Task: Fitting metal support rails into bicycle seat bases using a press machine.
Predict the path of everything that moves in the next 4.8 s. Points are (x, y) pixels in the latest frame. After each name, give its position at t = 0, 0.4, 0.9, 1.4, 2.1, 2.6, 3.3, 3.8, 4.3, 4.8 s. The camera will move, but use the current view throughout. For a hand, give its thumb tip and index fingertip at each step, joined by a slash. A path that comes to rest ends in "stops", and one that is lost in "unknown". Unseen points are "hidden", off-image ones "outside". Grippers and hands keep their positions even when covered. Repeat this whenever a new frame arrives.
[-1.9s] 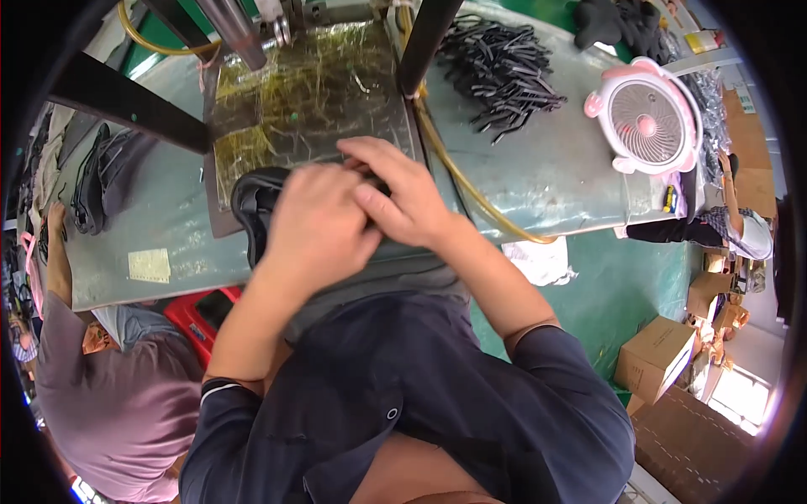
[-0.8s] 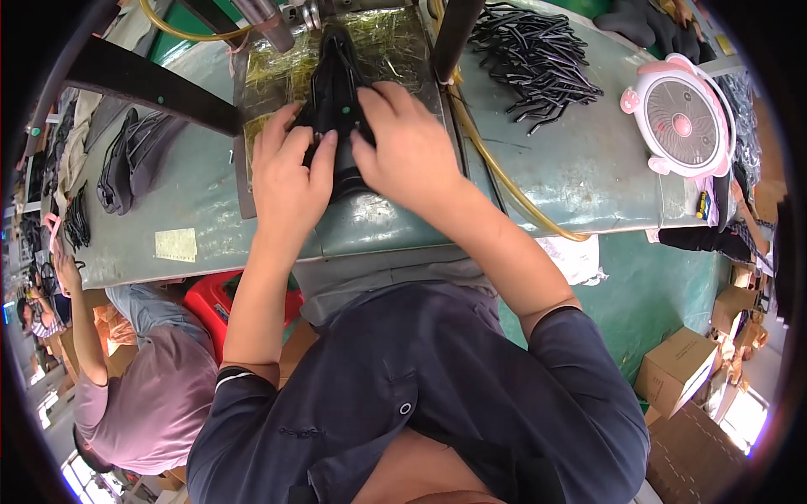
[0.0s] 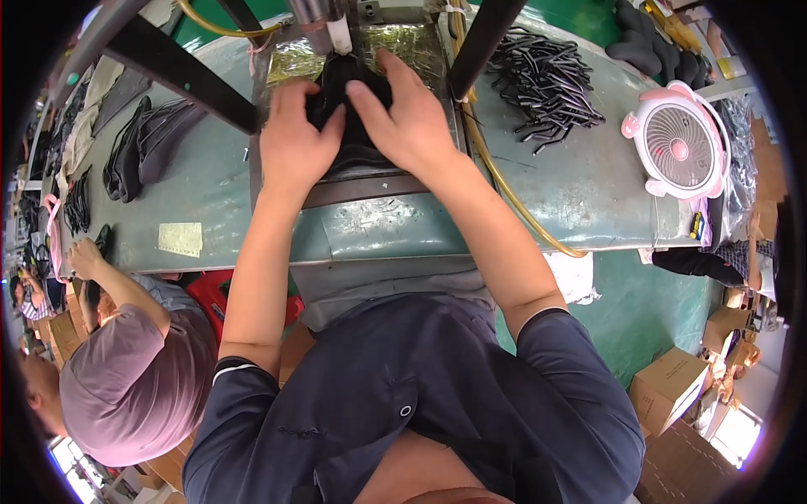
black bicycle saddle: (348, 116) (389, 107) (589, 73) hidden hidden hidden hidden hidden hidden hidden
black bicycle saddle: (164, 136) (164, 136) (164, 136) (164, 136) (194, 188) (321, 183) (341, 108) (344, 121) (496, 194) hidden
left hand: (325, 106)/(301, 90) (341, 110)/(327, 105) (254, 492)/(288, 483) (199, 299)/(202, 295) (206, 164)/(178, 154) (336, 112)/(303, 133) (329, 105)/(319, 115) (335, 111)/(310, 92) (268, 147)/(274, 130) (155, 155)/(129, 156)
right hand: (361, 90)/(388, 53) (435, 147)/(459, 80) (543, 99)/(549, 96) (553, 100)/(564, 89) (477, 175)/(476, 152) (345, 199)/(359, 145) (359, 106)/(364, 77) (352, 94)/(389, 56) (486, 150)/(487, 125) (602, 54)/(604, 49)

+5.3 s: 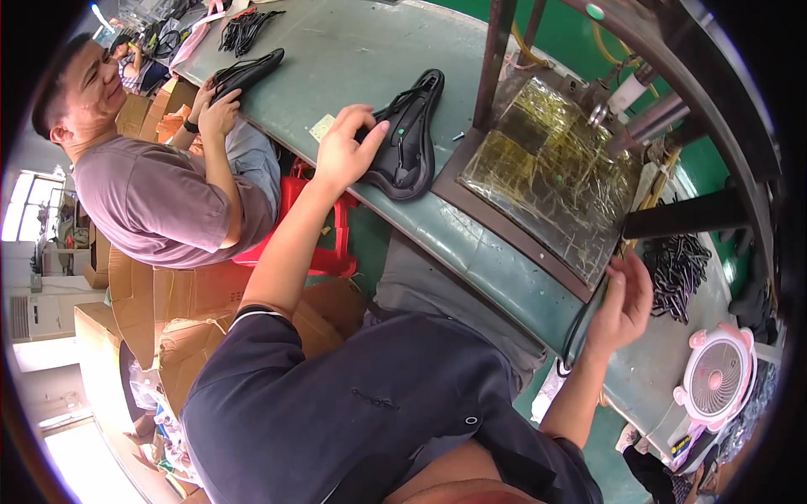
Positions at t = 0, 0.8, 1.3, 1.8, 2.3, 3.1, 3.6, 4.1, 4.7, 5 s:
black bicycle saddle: (401, 139) (513, 283) (560, 202) (571, 176) (557, 201) hidden hidden hidden hidden hidden
black bicycle saddle: (242, 76) (242, 76) (242, 76) (242, 76) (242, 76) (396, 67) (517, 239) (517, 253) (578, 218) (585, 206)
left hand: (382, 128)/(367, 121) (491, 251)/(482, 239) (531, 206)/(517, 196) (560, 169)/(548, 161) (530, 180)/(536, 152) (386, 85)/(368, 63) (486, 273)/(489, 250) (505, 230)/(494, 216) (547, 203)/(534, 195) (553, 181)/(540, 179)
right hand: (619, 277)/(635, 259) (482, 273)/(509, 223) (546, 229)/(591, 202) (572, 178)/(604, 168) (605, 240)/(629, 201) (700, 261)/(703, 256) (521, 264)/(546, 223) (489, 245)/(523, 208) (558, 219)/(587, 201) (572, 193)/(591, 181)

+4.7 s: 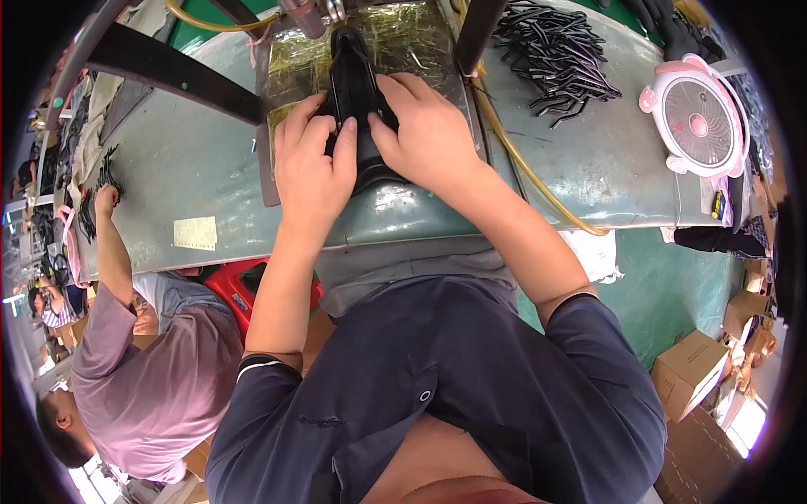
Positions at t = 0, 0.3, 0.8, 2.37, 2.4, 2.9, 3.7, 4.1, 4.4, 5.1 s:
black bicycle saddle: (356, 113) (349, 98) (340, 63) hidden hidden hidden hidden hidden hidden hidden
black bicycle saddle: hidden hidden hidden hidden hidden hidden (249, 494) (352, 185) (398, 174) (391, 193)
black metal saddle rail: hidden hidden hidden hidden hidden hidden hidden (639, 74) (555, 126) (407, 199)
left hand: (346, 123)/(330, 128) (339, 99)/(329, 109) (306, 89)/(294, 81) (295, 452)/(296, 461) (309, 440)/(313, 450) (337, 406)/(346, 408) (252, 483)/(256, 485) (341, 259)/(331, 246) (359, 184)/(337, 147) (308, 156)/(319, 145)
right hand: (372, 123)/(382, 82) (366, 88)/(373, 61) (335, 83)/(360, 45) (599, 65)/(588, 43) (601, 64)/(590, 43) (610, 83)/(604, 64) (624, 98)/(616, 68) (645, 92)/(644, 65) (552, 171)/(553, 117) (416, 189)/(399, 176)

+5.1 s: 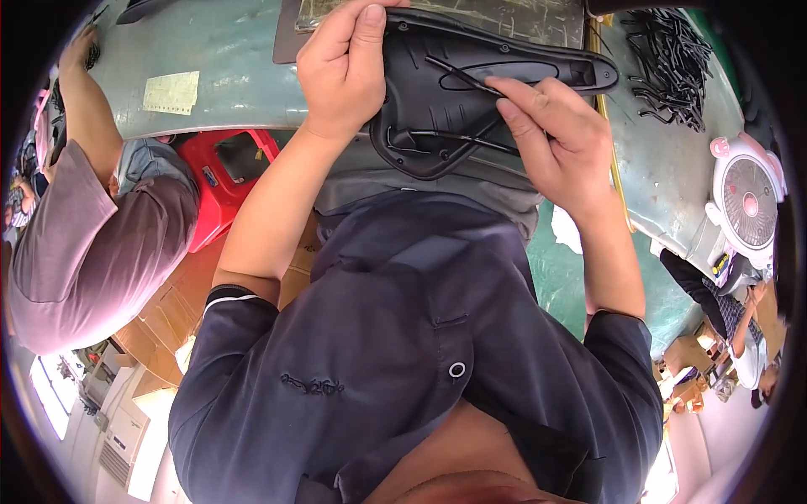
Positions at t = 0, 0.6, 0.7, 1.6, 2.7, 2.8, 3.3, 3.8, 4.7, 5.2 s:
black bicycle saddle: (467, 94) (463, 96) (461, 93) outside (636, 141) (706, 150) hidden hidden hidden hidden
black metal saddle rail: (485, 111) (470, 104) (467, 101) outside (636, 129) hidden hidden hidden hidden hidden
black bicycle saddle: hidden outside outside outside outside outside outside (407, 180) (407, 223) (431, 185)
left hand: (370, 9)/(386, 2) (368, 13)/(393, 6) (369, 12)/(393, 6) outside outside outside outside (286, 144)/(312, 101) (373, 137)/(408, 109) (413, 94)/(467, 60)
right hand: (500, 104)/(490, 80) (465, 91)/(454, 74) (462, 86)/(451, 72) outside (602, 72)/(621, 45) (640, 91)/(665, 74) (720, 86)/(730, 82) (507, 147)/(486, 16) (443, 243)/(420, 193) (469, 205)/(467, 165)

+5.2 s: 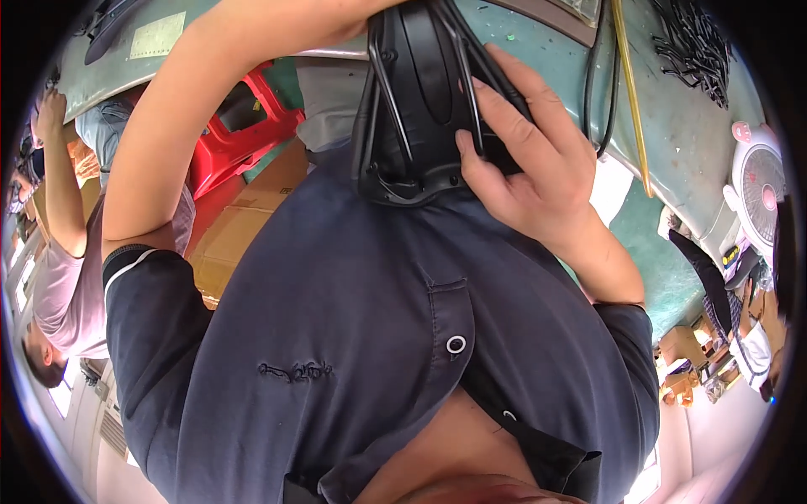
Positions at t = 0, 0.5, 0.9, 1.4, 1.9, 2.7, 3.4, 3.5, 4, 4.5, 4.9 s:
black bicycle saddle: (429, 101) outside hidden outside (734, 126) hidden hidden hidden hidden hidden hidden
black bicycle saddle: (111, 23) (111, 23) (111, 23) (111, 23) (111, 23) outside outside outside outside hidden hidden
left hand: (412, 9)/outside outside unknown
right hand: (475, 135)/(473, 82) outside unknown

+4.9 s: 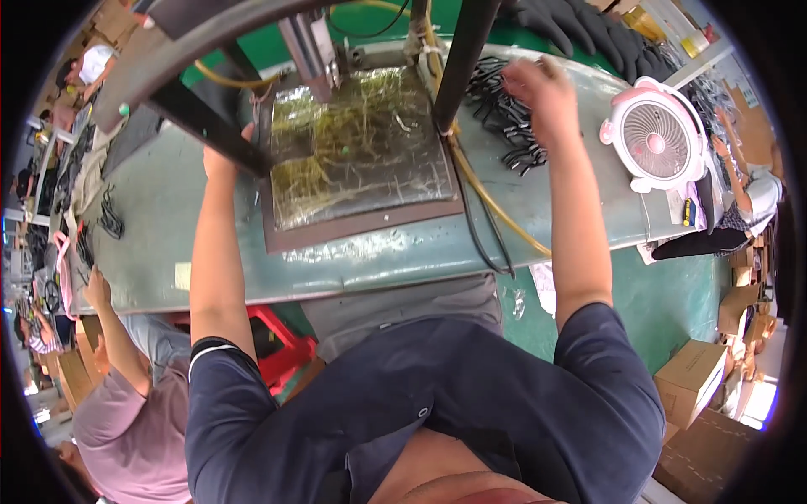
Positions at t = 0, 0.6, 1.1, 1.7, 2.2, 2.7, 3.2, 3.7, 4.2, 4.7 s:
black bicycle saddle: (221, 107) (194, 220) (324, 226) (348, 154) (338, 137) (348, 159) (574, 108) hidden hidden hidden
black bicycle saddle: hidden hidden hidden hidden hidden (160, 194) (160, 194) (169, 208) (221, 218) (355, 304)
left hand: (240, 130)/(212, 119) (124, 182)/(119, 196) (249, 140)/(270, 142) (341, 162)/(330, 175) (325, 134)/(319, 147) (322, 159)/(303, 134) (213, 187)/(218, 204) (180, 235)/(166, 249) (235, 282)/(199, 275) (323, 272)/(324, 241)
right hand: (512, 60)/(524, 57) (408, 197)/(398, 167) (372, 249)/(351, 209) (369, 168)/(373, 144) (350, 141)/(361, 107) (402, 149)/(396, 107) (516, 145)/(522, 139) (506, 100)/(511, 80) (416, 184)/(405, 169) (413, 292)/(375, 270)

